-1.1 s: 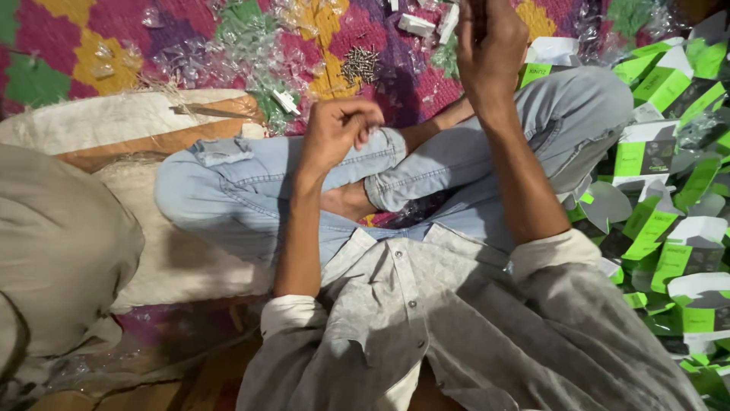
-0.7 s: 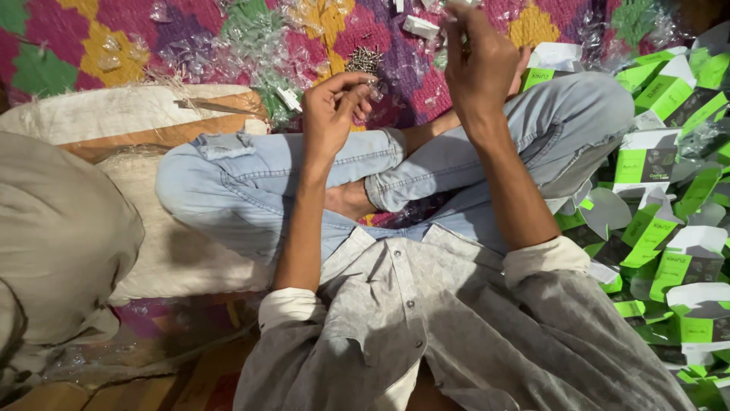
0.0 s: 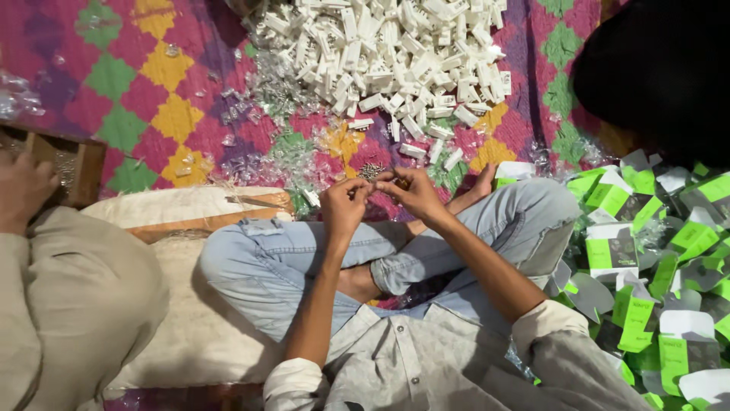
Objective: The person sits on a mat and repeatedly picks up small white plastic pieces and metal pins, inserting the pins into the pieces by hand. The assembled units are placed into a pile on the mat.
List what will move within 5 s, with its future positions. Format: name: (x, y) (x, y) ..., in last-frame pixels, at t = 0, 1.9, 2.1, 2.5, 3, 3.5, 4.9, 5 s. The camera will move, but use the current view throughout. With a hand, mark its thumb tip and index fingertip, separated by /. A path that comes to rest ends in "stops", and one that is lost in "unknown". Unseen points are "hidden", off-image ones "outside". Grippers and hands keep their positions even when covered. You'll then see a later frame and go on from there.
left hand: (367, 187)/(366, 185) (266, 131)/(270, 123) (280, 124)/(278, 120) (368, 177)/(368, 174) (372, 179)/(373, 180) (368, 182)/(366, 182) (365, 175)/(363, 170) (365, 175)/(363, 170)
right hand: (380, 187)/(377, 184) (386, 175)/(389, 172) (387, 173)/(390, 169) (383, 182)/(382, 176) (387, 176)/(387, 182) (378, 192)/(381, 183) (385, 182)/(378, 172) (383, 185)/(377, 176)

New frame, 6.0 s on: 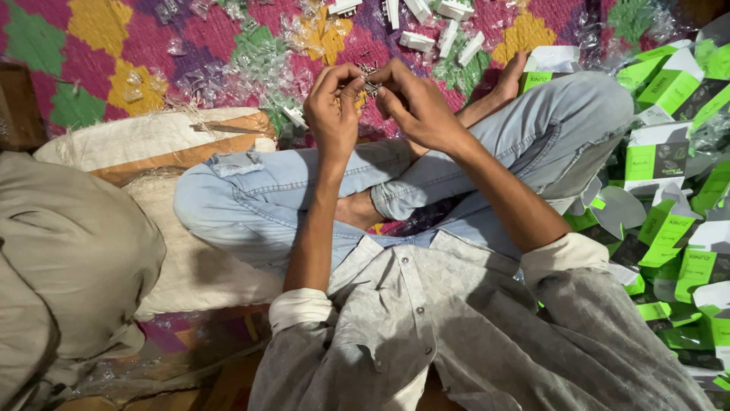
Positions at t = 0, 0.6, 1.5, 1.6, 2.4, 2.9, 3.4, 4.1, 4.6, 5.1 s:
small clear plastic piece: hidden hidden hidden hidden hidden (365, 76) (363, 90) (358, 90) (366, 91) (317, 73)
left hand: (360, 77)/(358, 72) (347, 89)/(358, 63) (363, 81)/(367, 74) (365, 75)/(364, 72) (337, 81)/(347, 90) (366, 83)/(363, 78) (351, 83)/(357, 81) (353, 83)/(350, 78) (359, 84)/(360, 84) (315, 70)/(311, 64)
right hand: (380, 92)/(376, 82) (379, 87)/(381, 81) (376, 75)/(373, 71) (375, 74)/(374, 68) (440, 19)/(443, 21) (375, 75)/(372, 69) (370, 89)/(373, 91) (360, 95)/(372, 92) (378, 82)/(379, 82) (400, 47)/(394, 39)

